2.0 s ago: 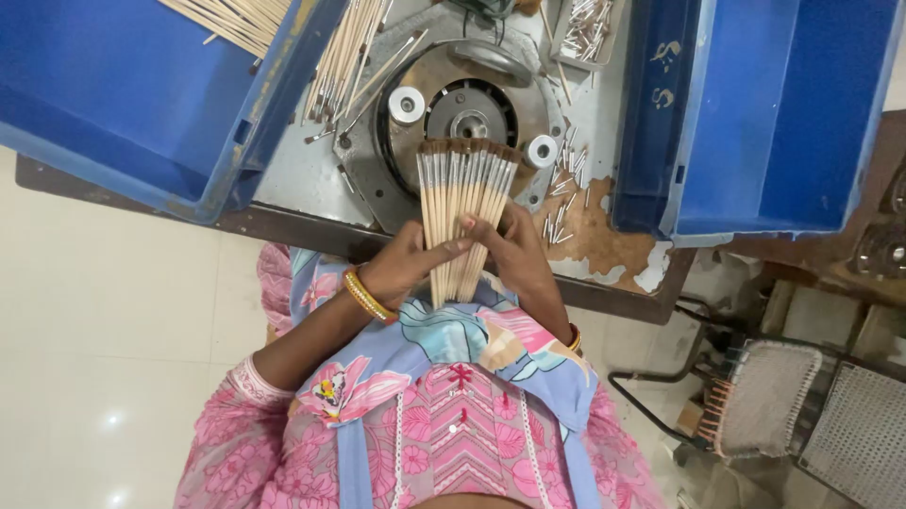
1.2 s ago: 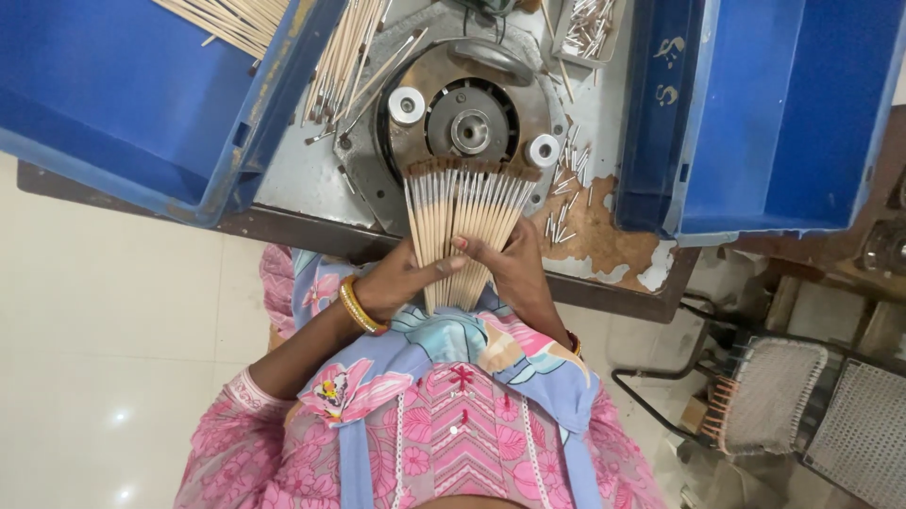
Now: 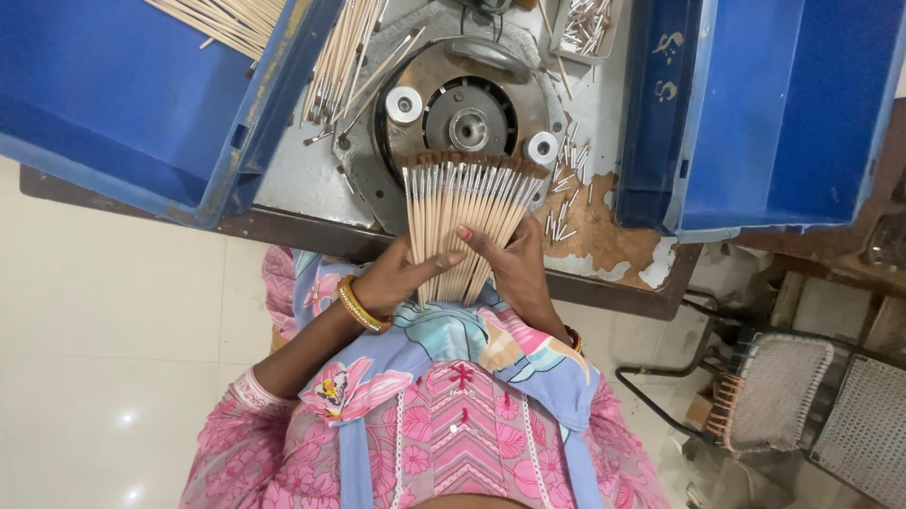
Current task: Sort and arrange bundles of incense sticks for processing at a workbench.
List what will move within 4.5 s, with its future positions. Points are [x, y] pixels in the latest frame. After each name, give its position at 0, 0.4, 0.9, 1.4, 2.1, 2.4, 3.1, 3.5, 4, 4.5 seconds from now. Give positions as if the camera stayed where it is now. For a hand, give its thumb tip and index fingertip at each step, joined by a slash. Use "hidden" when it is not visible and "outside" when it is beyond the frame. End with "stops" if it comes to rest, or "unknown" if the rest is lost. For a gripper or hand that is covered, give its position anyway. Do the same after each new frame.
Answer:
bundle of wooden brush sticks with brown tips: [464, 223] [458, 222] [457, 220] [459, 224] [453, 224] [445, 223] [452, 227] [447, 228] [629, 145] [702, 180]
left hand: [458, 259]/[465, 227] [457, 261]/[461, 230] [460, 264]/[462, 234] [457, 262]/[463, 230] [457, 266]/[464, 232] [464, 268]/[465, 228] [456, 269]/[461, 242] [461, 279]/[475, 262] [381, 104]/[389, 76] outside
right hand: [463, 230]/[473, 215] [461, 229]/[465, 216] [465, 228]/[466, 214] [457, 234]/[467, 212] [461, 223]/[464, 205] [488, 218]/[479, 206] [474, 224]/[482, 199] [420, 262]/[427, 206] [622, 159]/[657, 130] [690, 163]/[723, 133]

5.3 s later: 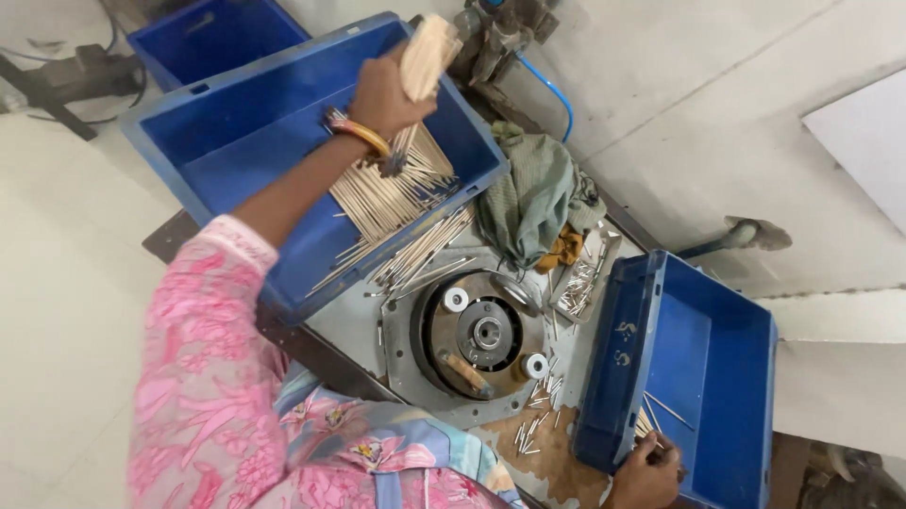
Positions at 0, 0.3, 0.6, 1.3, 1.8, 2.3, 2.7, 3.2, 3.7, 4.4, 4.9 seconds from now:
thick bundle of wooden brush sticks: [418, 88] [317, 207] [325, 216] [430, 286] [457, 374] [443, 359] [402, 366] [416, 372] [399, 369] [412, 365] [401, 375]
small bunch of wooden brush sticks: hidden hidden hidden hidden hidden [509, 364] [539, 365] [547, 363] [508, 349] [547, 362] [524, 366]
left hand: [435, 98]/[424, 48] [337, 198]/[324, 168] [346, 207]/[333, 187] [457, 277]/[447, 234] [465, 377]/[472, 359] [462, 375]/[462, 344] [417, 356]/[417, 349] [435, 374]/[435, 342] [423, 358]/[421, 348] [429, 373]/[431, 349] [421, 380]/[422, 358]
right hand: [650, 433]/[650, 440] [647, 430]/[648, 436] [642, 415]/[643, 419] [550, 334]/[551, 324] [463, 333]/[457, 320] [513, 360]/[509, 358] [545, 371]/[540, 366] [515, 358]/[504, 356] [507, 357]/[513, 350] [550, 366]/[536, 357] [504, 359]/[490, 360]

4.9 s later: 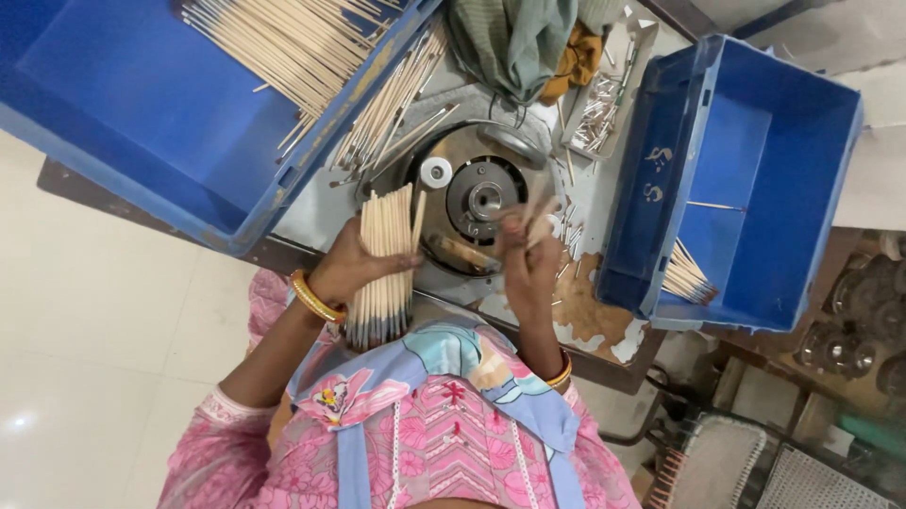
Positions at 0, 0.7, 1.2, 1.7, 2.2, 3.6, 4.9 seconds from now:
thick bundle of wooden brush sticks: [382, 266] [407, 267] [378, 247] [384, 255] [375, 264] [403, 245] [391, 256]
small bunch of wooden brush sticks: [535, 219] [458, 247] [560, 226] [559, 222] [505, 200] [570, 221] [521, 201]
left hand: [412, 260]/[409, 233] [437, 272]/[447, 230] [402, 237]/[401, 214] [414, 247]/[409, 219] [390, 237]/[393, 230] [440, 249]/[434, 215] [416, 244]/[415, 221]
right hand: [509, 215]/[493, 219] [456, 260]/[458, 243] [554, 233]/[552, 227] [521, 217]/[509, 211] [516, 229]/[520, 196] [548, 225]/[544, 222] [509, 218]/[504, 192]

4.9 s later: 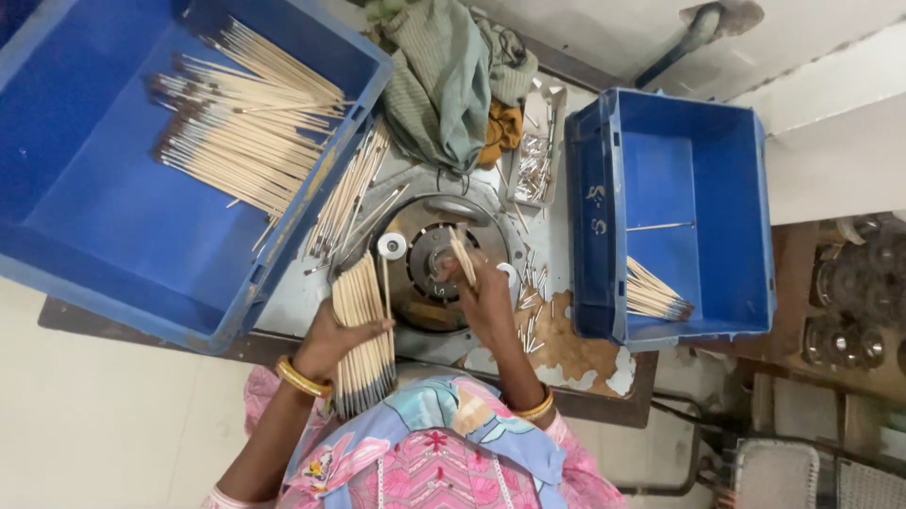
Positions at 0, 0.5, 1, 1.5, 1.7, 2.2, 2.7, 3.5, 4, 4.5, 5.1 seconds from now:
thick bundle of wooden brush sticks: [362, 334] [360, 330] [380, 320] [358, 328] [375, 319] [353, 341] [371, 321] [369, 324] [356, 334] [357, 328] [378, 316]
small bunch of wooden brush sticks: [464, 263] [446, 253] [442, 288] [448, 249] [410, 291] [440, 258] [499, 259] [495, 264] [460, 260] [440, 260] [486, 267]
left hand: [382, 319]/[380, 299] [371, 299]/[373, 290] [407, 324]/[410, 286] [371, 310]/[370, 294] [399, 310]/[396, 280] [373, 323]/[369, 305] [401, 311]/[397, 288] [404, 320]/[404, 291] [378, 321]/[378, 305] [377, 297]/[381, 292] [408, 316]/[408, 286]
right hand: [458, 279]/[448, 259] [467, 273]/[467, 245] [449, 308]/[454, 298] [461, 262]/[460, 247] [426, 314]/[416, 291] [459, 272]/[458, 260] [484, 271]/[479, 259] [480, 274]/[481, 270] [451, 271]/[451, 256] [463, 277]/[461, 252] [481, 291]/[474, 279]

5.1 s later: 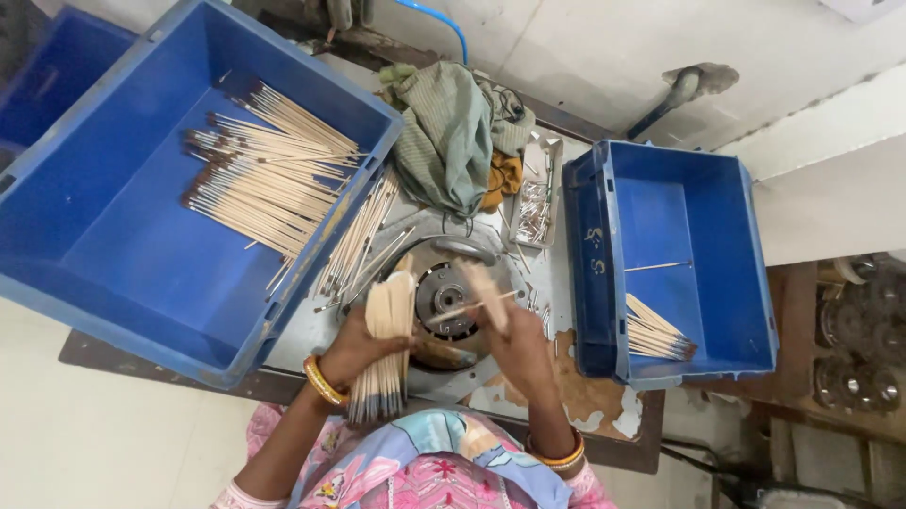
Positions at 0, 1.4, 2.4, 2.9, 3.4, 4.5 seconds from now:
thick bundle of wooden brush sticks: [384, 346] [374, 359] [386, 352] [362, 359] [380, 356] [363, 366]
small bunch of wooden brush sticks: [487, 297] [454, 301] [451, 321] [447, 289] stops
left hand: [413, 346]/[413, 317] [393, 349]/[394, 329] [415, 355]/[414, 320] [379, 344]/[380, 332] [406, 334]/[399, 323] [378, 349]/[377, 337]
right hand: [482, 320]/[476, 309] [444, 313]/[444, 303] [448, 342]/[456, 330] [463, 303]/[459, 282] [478, 308]/[473, 285] [461, 305]/[461, 292]

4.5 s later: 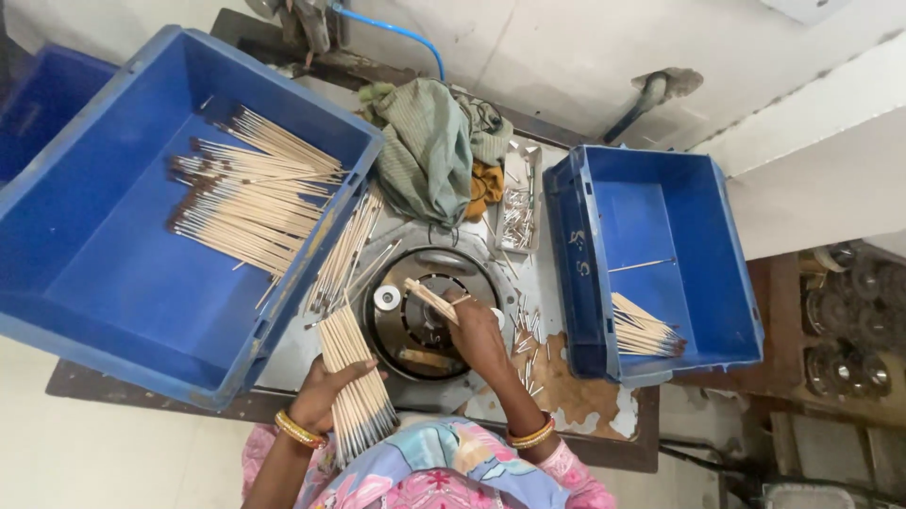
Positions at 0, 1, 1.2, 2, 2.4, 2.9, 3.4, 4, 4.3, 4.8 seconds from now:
thick bundle of wooden brush sticks: [354, 382] [370, 376] [378, 365] [380, 359] [359, 382] [370, 355] [365, 374] [362, 377] [378, 367] [356, 377]
small bunch of wooden brush sticks: [435, 301] [426, 329] [461, 323] [453, 322] [437, 304] [472, 294] [445, 306] [438, 299] [428, 328] [434, 303]
left hand: [367, 363]/[366, 352] [394, 366]/[389, 342] [411, 366]/[409, 349] [413, 364]/[414, 337] [369, 365]/[376, 353] [401, 354]/[394, 342] [386, 360]/[386, 345] [374, 359]/[376, 348] [403, 367]/[396, 333] [368, 360]/[373, 350]
right hand: [448, 314]/[447, 301] [416, 342]/[427, 329] [451, 339]/[454, 328] [454, 343]/[450, 327] [452, 318]/[451, 298] [470, 308]/[470, 299] [439, 320]/[439, 300] [457, 316]/[457, 291] [415, 344]/[421, 324] [452, 317]/[450, 297]

